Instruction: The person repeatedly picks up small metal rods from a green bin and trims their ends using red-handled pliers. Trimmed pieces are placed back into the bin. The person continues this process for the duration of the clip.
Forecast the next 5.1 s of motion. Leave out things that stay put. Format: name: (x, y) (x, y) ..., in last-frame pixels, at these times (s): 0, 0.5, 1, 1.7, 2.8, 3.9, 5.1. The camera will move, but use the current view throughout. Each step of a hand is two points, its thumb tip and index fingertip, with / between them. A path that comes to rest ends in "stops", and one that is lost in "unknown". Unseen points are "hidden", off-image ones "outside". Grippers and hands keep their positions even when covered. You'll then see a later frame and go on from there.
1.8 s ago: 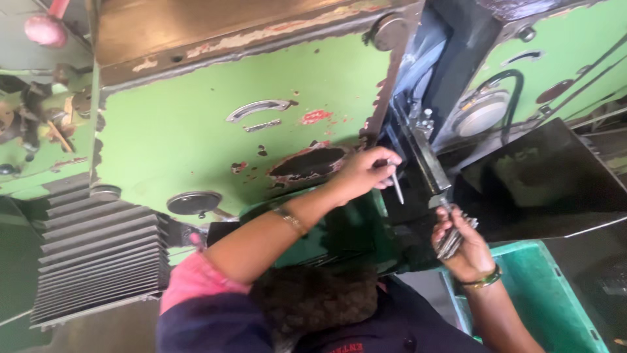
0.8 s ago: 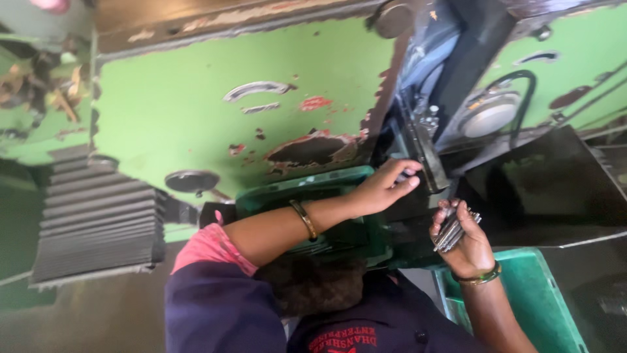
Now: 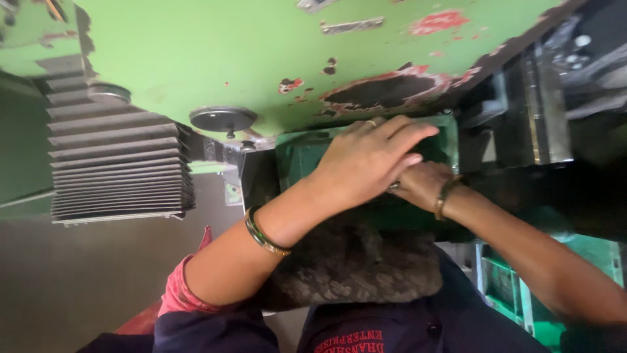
bundle of metal rods: (395, 184) hidden hidden hidden (427, 187) hidden hidden
left hand: (418, 162)/(431, 127) (424, 129)/(441, 102) (424, 138)/(431, 109) (424, 155)/(432, 119) (418, 176)/(424, 164) (386, 217)/(417, 199) (460, 260)/(469, 254)
right hand: (392, 192)/(390, 176) (361, 180)/(354, 164) (363, 177)/(357, 163) (376, 176)/(372, 163) (438, 155)/(424, 163) (569, 306)/(562, 277) outside

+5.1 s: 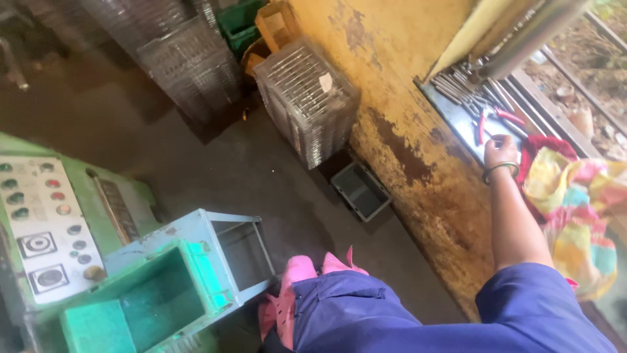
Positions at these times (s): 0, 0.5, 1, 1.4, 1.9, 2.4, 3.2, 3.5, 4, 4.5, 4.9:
red-handled pliers: (490, 118) (499, 108) (241, 263) outside outside outside outside outside outside outside outside
left hand: (209, 340)/(202, 325) outside outside outside outside outside outside outside outside outside outside
right hand: (487, 131)/(495, 129) (500, 114)/(501, 115) (277, 240)/(269, 250) outside outside outside outside outside outside outside outside

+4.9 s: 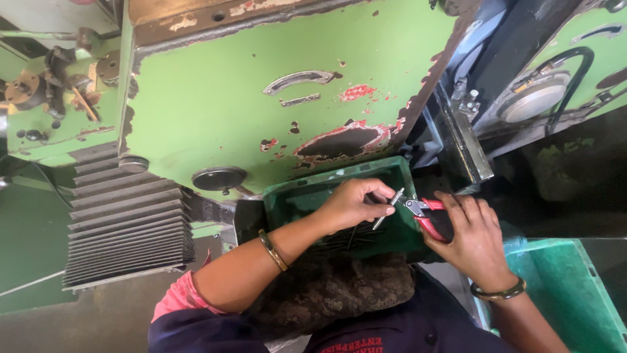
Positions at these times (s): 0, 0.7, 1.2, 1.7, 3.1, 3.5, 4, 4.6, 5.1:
red-handled pliers: (423, 214) (424, 216) (423, 223) (434, 217) (417, 226) stops
small metal rods: (388, 209) (385, 210) (393, 203) (373, 187) (380, 221) (386, 218) stops
left hand: (391, 211)/(394, 198) (391, 213)/(389, 196) (390, 215)/(393, 197) (376, 203)/(376, 195) (385, 226)/(388, 211) (394, 224)/(395, 211) (393, 222)/(394, 209) (395, 221)/(395, 208) (394, 227)/(393, 211)
right hand: (427, 234)/(439, 193) (428, 233)/(435, 198) (420, 244)/(419, 217) (423, 235)/(433, 205) (414, 245)/(425, 209) stops

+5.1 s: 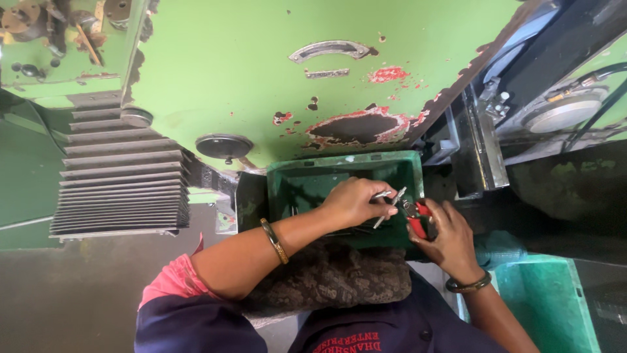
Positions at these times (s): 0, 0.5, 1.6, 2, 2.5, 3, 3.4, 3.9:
red-handled pliers: (414, 215) (429, 225) (424, 216) (421, 220) (411, 217) (414, 213) (411, 213) (417, 214)
small metal rods: (388, 205) (386, 190) (376, 194) (373, 195) (368, 192) stops
left hand: (393, 212)/(395, 196) (385, 201)/(391, 189) (349, 214)/(351, 216) (376, 200)/(376, 199) (367, 195)/(368, 190) (352, 212)/(356, 210) (362, 205)/(365, 189) (369, 201)/(369, 200)
right hand: (410, 232)/(425, 200) (423, 238)/(424, 211) (415, 229)/(426, 203) (411, 231)/(423, 205) stops

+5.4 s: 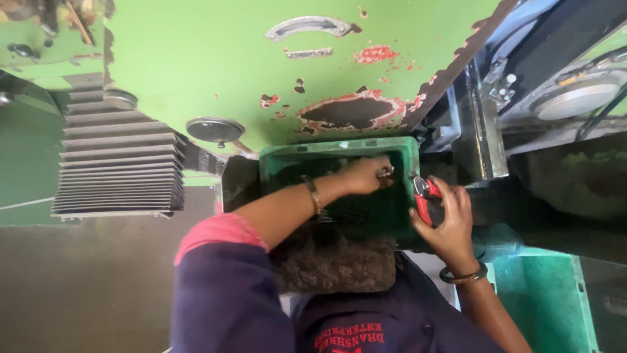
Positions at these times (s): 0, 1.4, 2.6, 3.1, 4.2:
red-handled pliers: (423, 197) (424, 202) (435, 207) (423, 204) (420, 204)
small metal rods: (384, 174) (391, 186) (379, 164) (345, 176) (367, 188)
left hand: (385, 186)/(388, 176) (401, 190)/(405, 179) (374, 168)/(382, 159) (377, 158)/(369, 163) (362, 191)/(365, 192)
right hand: (412, 212)/(432, 179) (417, 217)/(432, 183) (428, 222)/(434, 195) (417, 221)/(427, 188) (414, 218)/(424, 190)

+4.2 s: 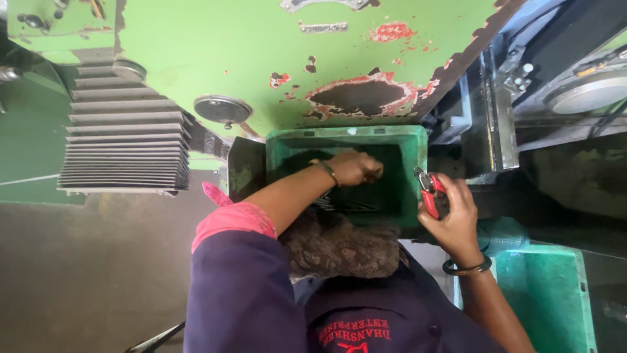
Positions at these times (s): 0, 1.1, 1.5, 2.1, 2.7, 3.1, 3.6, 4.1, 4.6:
small metal rods: (373, 174) (388, 178) (391, 177) (399, 170) (408, 171) (389, 170) (368, 168) hidden hidden
left hand: (368, 176)/(371, 177) (398, 183)/(415, 157) (400, 183)/(416, 158) (397, 185)/(416, 158) (389, 177)/(411, 162) (367, 148)/(374, 129) (384, 157)/(394, 139) (353, 180)/(362, 172) (330, 178)/(331, 180)
right hand: (421, 205)/(435, 176) (421, 209)/(434, 175) (421, 207)/(436, 172) (421, 210)/(435, 177) (423, 211)/(432, 180) (421, 209)/(430, 187) (416, 203)/(430, 178) (424, 198)/(452, 171) (421, 198)/(448, 170)

